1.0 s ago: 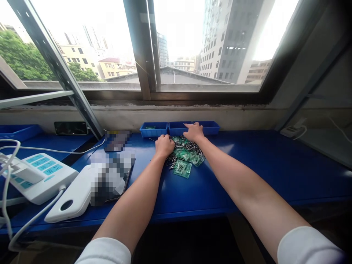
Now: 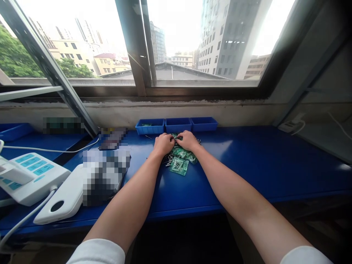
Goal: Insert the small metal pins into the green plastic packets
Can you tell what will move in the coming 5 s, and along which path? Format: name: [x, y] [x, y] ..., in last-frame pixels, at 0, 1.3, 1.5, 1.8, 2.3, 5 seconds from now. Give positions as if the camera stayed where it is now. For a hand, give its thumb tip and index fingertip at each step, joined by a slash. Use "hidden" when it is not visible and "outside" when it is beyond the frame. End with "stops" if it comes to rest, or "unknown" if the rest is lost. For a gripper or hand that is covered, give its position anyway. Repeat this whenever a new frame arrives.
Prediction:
small metal pin: hidden [176, 133] [176, 133] [182, 126] hidden hidden
left hand: [173, 139]/[175, 139] [175, 135]/[177, 134] [175, 134]/[176, 134] [168, 135]/[170, 131] [165, 136]/[168, 134] unknown
right hand: [177, 140]/[176, 138] [178, 133]/[177, 134] [177, 133]/[177, 133] [184, 131]/[182, 127] [180, 133]/[179, 123] unknown

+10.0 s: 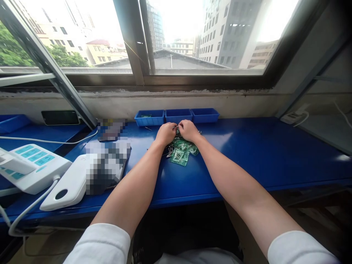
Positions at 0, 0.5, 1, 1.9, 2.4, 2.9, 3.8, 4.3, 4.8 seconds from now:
small metal pin: [178, 125] [179, 121] [188, 112] hidden hidden hidden hidden hidden hidden
small metal pin: hidden hidden hidden hidden hidden hidden [179, 123] [179, 123] [171, 120]
left hand: [176, 127]/[179, 127] [175, 124]/[178, 126] [174, 122]/[170, 116] [174, 129]/[171, 129] [175, 130]/[171, 129] [174, 128]/[171, 126] [180, 126]/[181, 127] [178, 126]/[180, 122] [169, 121]/[172, 121]
right hand: [180, 125]/[178, 128] [181, 119]/[182, 119] [190, 117]/[190, 112] [183, 127]/[184, 122] [181, 130]/[181, 132] [181, 125]/[181, 126] [179, 119]/[183, 126] [179, 123]/[181, 126] [182, 125]/[181, 126]

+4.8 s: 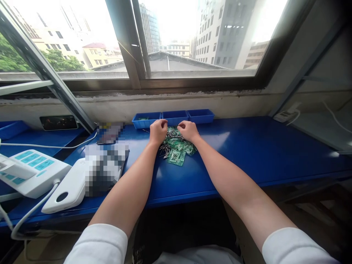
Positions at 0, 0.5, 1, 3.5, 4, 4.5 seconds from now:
left hand: [166, 123]/[168, 122] [160, 122]/[158, 116] [176, 116]/[173, 113] unknown

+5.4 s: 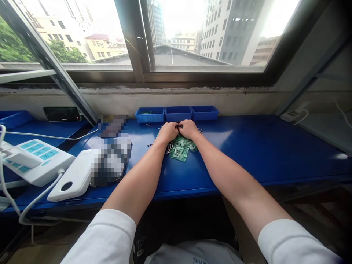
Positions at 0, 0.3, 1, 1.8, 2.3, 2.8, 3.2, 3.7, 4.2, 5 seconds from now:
green plastic packet: hidden hidden hidden hidden hidden [180, 125] [178, 123] [161, 111] hidden hidden
left hand: [176, 128]/[180, 127] [176, 128]/[179, 124] [175, 127]/[179, 124] [177, 127]/[180, 124] [177, 127]/[180, 124] [180, 126]/[181, 122] [179, 122]/[180, 120] [158, 110]/[158, 108] [162, 118]/[150, 109] [176, 128]/[175, 126]
right hand: [179, 128]/[177, 128] [178, 127]/[178, 125] [179, 128]/[177, 125] [182, 127]/[181, 124] [181, 128]/[180, 126] [179, 120]/[178, 120] [179, 122]/[179, 120] [183, 120]/[182, 116] [180, 126]/[179, 121] [180, 128]/[181, 128]

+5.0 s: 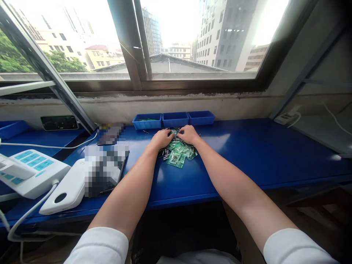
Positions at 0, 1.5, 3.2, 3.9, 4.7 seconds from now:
green plastic packet: [174, 133] [176, 126] hidden [153, 117] hidden
right hand: [177, 134]/[178, 133] [177, 126]/[179, 120] [175, 131]/[174, 127] [176, 129]/[175, 128] [174, 133]/[174, 131]

